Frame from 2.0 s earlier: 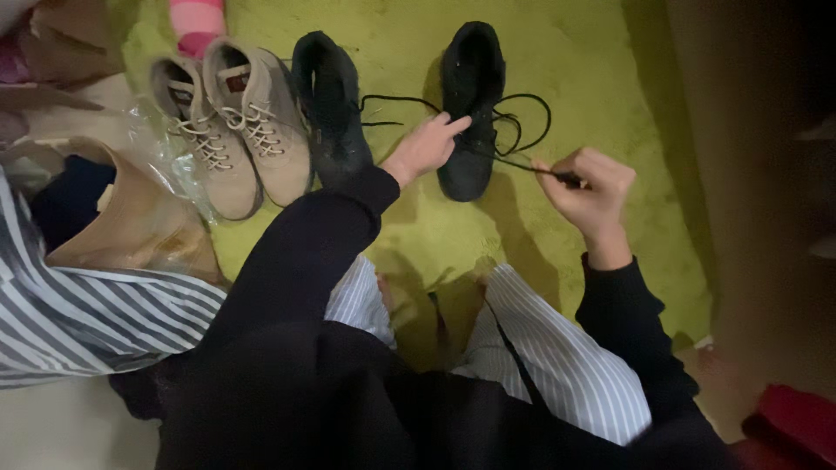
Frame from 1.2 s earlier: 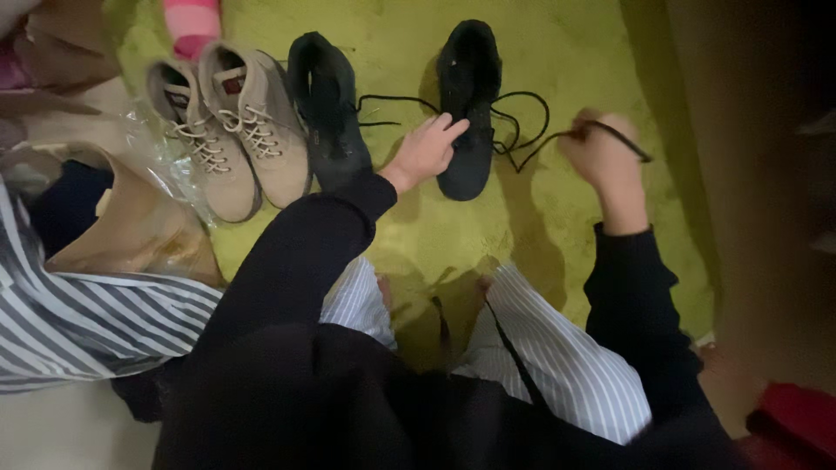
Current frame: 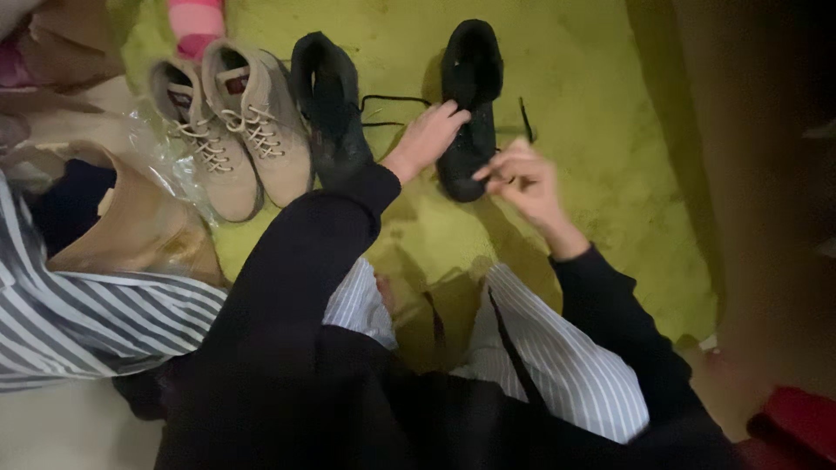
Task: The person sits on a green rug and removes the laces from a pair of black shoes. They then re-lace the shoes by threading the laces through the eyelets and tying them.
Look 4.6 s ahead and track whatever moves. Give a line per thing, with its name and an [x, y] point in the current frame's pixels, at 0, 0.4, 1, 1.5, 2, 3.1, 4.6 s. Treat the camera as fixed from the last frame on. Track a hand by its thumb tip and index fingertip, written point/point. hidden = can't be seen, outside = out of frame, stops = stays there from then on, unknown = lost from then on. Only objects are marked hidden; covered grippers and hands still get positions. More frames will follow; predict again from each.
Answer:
black shoelace: [517, 144] [521, 154] [530, 165] [521, 138] [523, 137] [622, 115] [573, 147]
left hand: [456, 126]/[465, 116] [452, 128]/[468, 116] [450, 126]/[465, 115] [449, 126]/[464, 115] [453, 127]/[465, 116] [447, 123]/[461, 113] [578, 128]/[573, 141]
right hand: [491, 182]/[499, 190] [538, 181]/[526, 155] [585, 108]/[573, 113] [471, 168]/[470, 155] [470, 153]/[470, 142] [738, 89]/[726, 124] [564, 137]/[558, 127]

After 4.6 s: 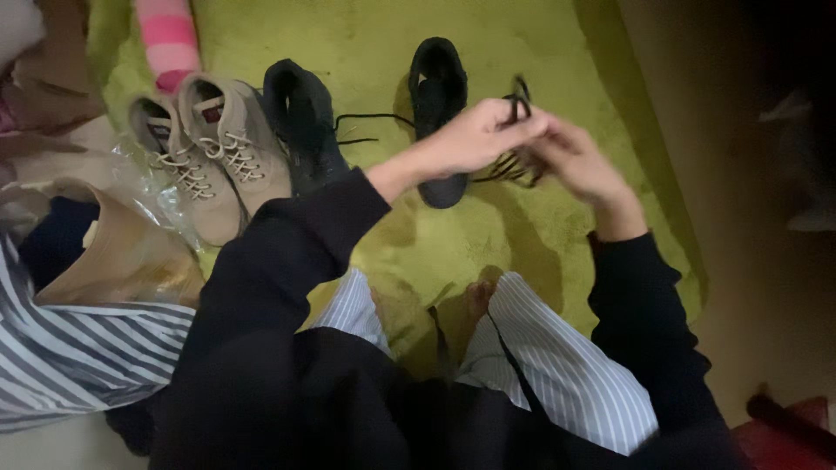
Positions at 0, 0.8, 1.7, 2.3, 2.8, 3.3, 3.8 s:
black shoe: [439, 115] [441, 122] [251, 86] [299, 99] [297, 117] stops
black shoe: [304, 131] [304, 131] [329, 167] [413, 137] [454, 131] [436, 156] [435, 159]
black shoelace: [520, 141] [574, 157] stops
black shoelace: [353, 128] [353, 128] [353, 128] [358, 127] [383, 120] [368, 126] [424, 157]
left hand: [542, 127]/[541, 141] [415, 91]/[414, 80] outside/[133, 5] [230, 31]/[238, 41] [247, 78]/[245, 78] [417, 163]/[434, 143] [435, 157]/[433, 164]
right hand: [534, 138]/[528, 129] [557, 145]/[561, 136] [328, 131]/[321, 118] [443, 144]/[438, 132] [480, 144]/[473, 135] [464, 159]/[462, 153] [459, 168]/[459, 151]

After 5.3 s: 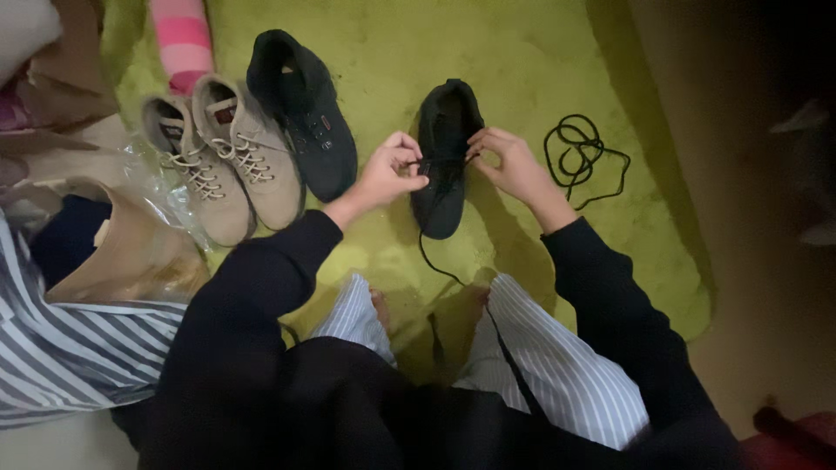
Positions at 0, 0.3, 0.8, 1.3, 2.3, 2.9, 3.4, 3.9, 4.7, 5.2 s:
black shoe: [445, 158] [446, 158] [449, 154] [452, 145] [447, 150] [448, 137] [438, 135] [432, 137] [434, 135] [439, 133]
black shoelace: [438, 176] [433, 217] [453, 176] [491, 143] [475, 155] [411, 131] [383, 118] [431, 140] [445, 179] [461, 161]
left hand: [429, 177]/[418, 172] [406, 143]/[384, 106] [441, 173]/[449, 145] [473, 178]/[466, 167] [456, 206]/[458, 206] [407, 179]/[393, 201] [380, 96]/[362, 111] [437, 115]/[414, 124] [433, 110]/[416, 129] [435, 149]/[437, 139]
right hand: [476, 162]/[475, 153] [476, 154]/[475, 148] [486, 156]/[485, 151] [525, 144]/[533, 155] [481, 125]/[495, 128] [490, 92]/[503, 97] [480, 112]/[492, 118] [431, 139]/[442, 133] [424, 276]/[424, 266] [475, 151]/[471, 151]

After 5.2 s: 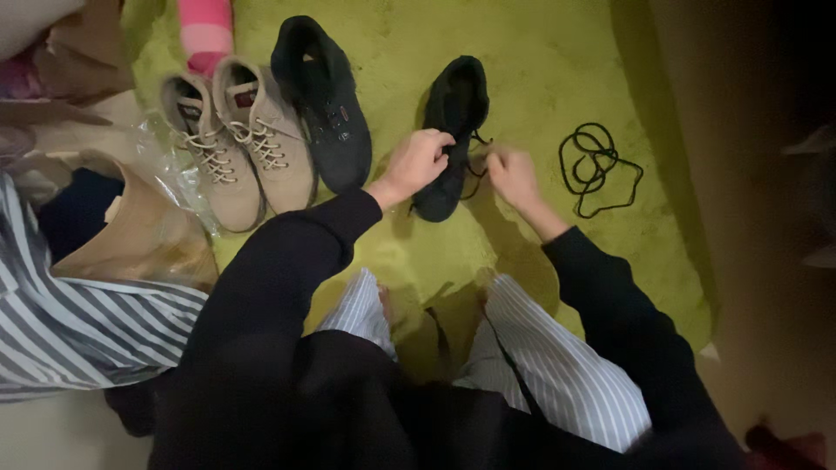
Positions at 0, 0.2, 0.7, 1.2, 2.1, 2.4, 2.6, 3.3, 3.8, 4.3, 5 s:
black shoelace: [470, 167] [467, 170] [478, 154] [421, 223] [451, 179] [454, 177] [453, 178] [451, 176] [450, 178] [405, 120] [427, 153]
left hand: [446, 154]/[449, 144] [457, 146]/[459, 135] [469, 125]/[459, 126] [472, 123]/[465, 118] [454, 140]/[436, 138] [453, 147]/[442, 150] [447, 151]/[444, 159] [439, 160]/[430, 160] [440, 154]/[432, 152] [368, 92]/[376, 94] [424, 153]/[445, 131]
right hand: [486, 158]/[481, 158] [468, 146]/[475, 145] [458, 167]/[462, 171] [406, 290]/[404, 282] [458, 158]/[464, 146] [476, 146]/[496, 133] [473, 131]/[500, 114] [476, 130]/[495, 113] [476, 133]/[495, 115] [485, 133]/[500, 113] [476, 138]/[492, 124]

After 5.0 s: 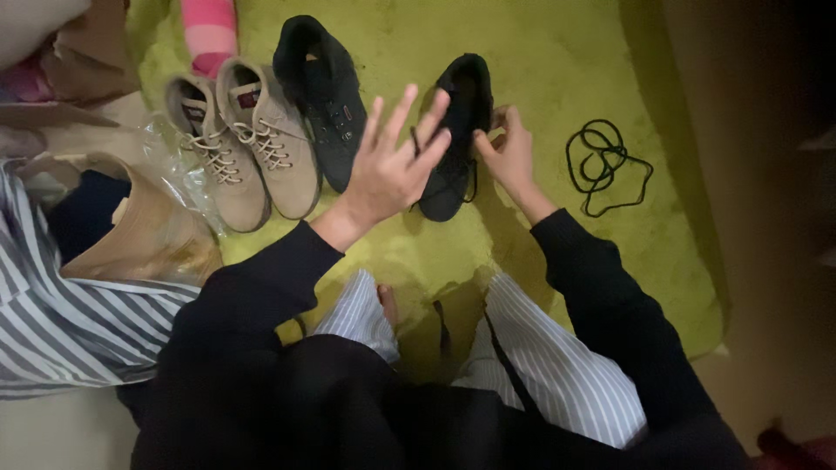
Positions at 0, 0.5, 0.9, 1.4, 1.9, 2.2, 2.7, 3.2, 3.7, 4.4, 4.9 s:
black shoelace: [425, 150] [452, 178] [461, 182] [443, 173] [417, 153] [448, 173] [519, 137] [517, 157] [516, 138] [487, 154] [528, 151]
left hand: [421, 150]/[442, 128] [435, 166]/[454, 146] [436, 193]/[452, 169] [440, 154]/[438, 133] [419, 114]/[413, 113] [459, 139]/[470, 121] [445, 130]/[447, 130] [450, 132]/[450, 132] stops
right hand: [477, 135]/[493, 120] [457, 155]/[459, 158] [464, 148]/[461, 157] [468, 154]/[469, 159] [480, 160]/[485, 159] [481, 149]/[485, 158] [579, 130]/[573, 120] [522, 158]/[524, 145] [464, 179]/[451, 153] [443, 242]/[463, 241] [606, 167]/[610, 178]

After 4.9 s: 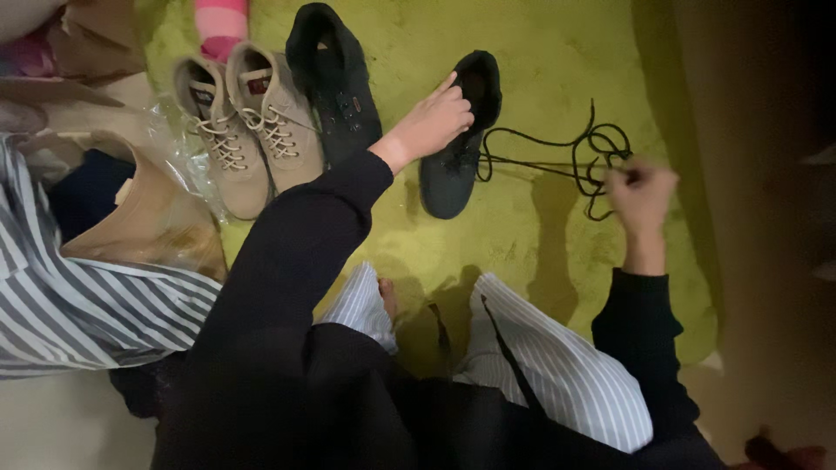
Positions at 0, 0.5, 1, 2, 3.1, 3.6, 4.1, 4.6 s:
black shoelace: [536, 154] [534, 148] [528, 143] [423, 145] [471, 182] [480, 175] [474, 182] [473, 176]
left hand: [464, 127]/[464, 128] [450, 153]/[444, 149] [460, 159]/[449, 159] [391, 127]/[390, 130] [453, 125]/[484, 103] [462, 122]/[468, 118] [463, 132]/[468, 122] [481, 143]/[478, 133]
right hand: [613, 175]/[616, 185] [598, 136]/[587, 159] [469, 144]/[490, 138] [489, 139]/[499, 135] [462, 176]/[460, 166] [465, 176]/[470, 168] [469, 177]/[480, 176] [469, 166]/[476, 177]

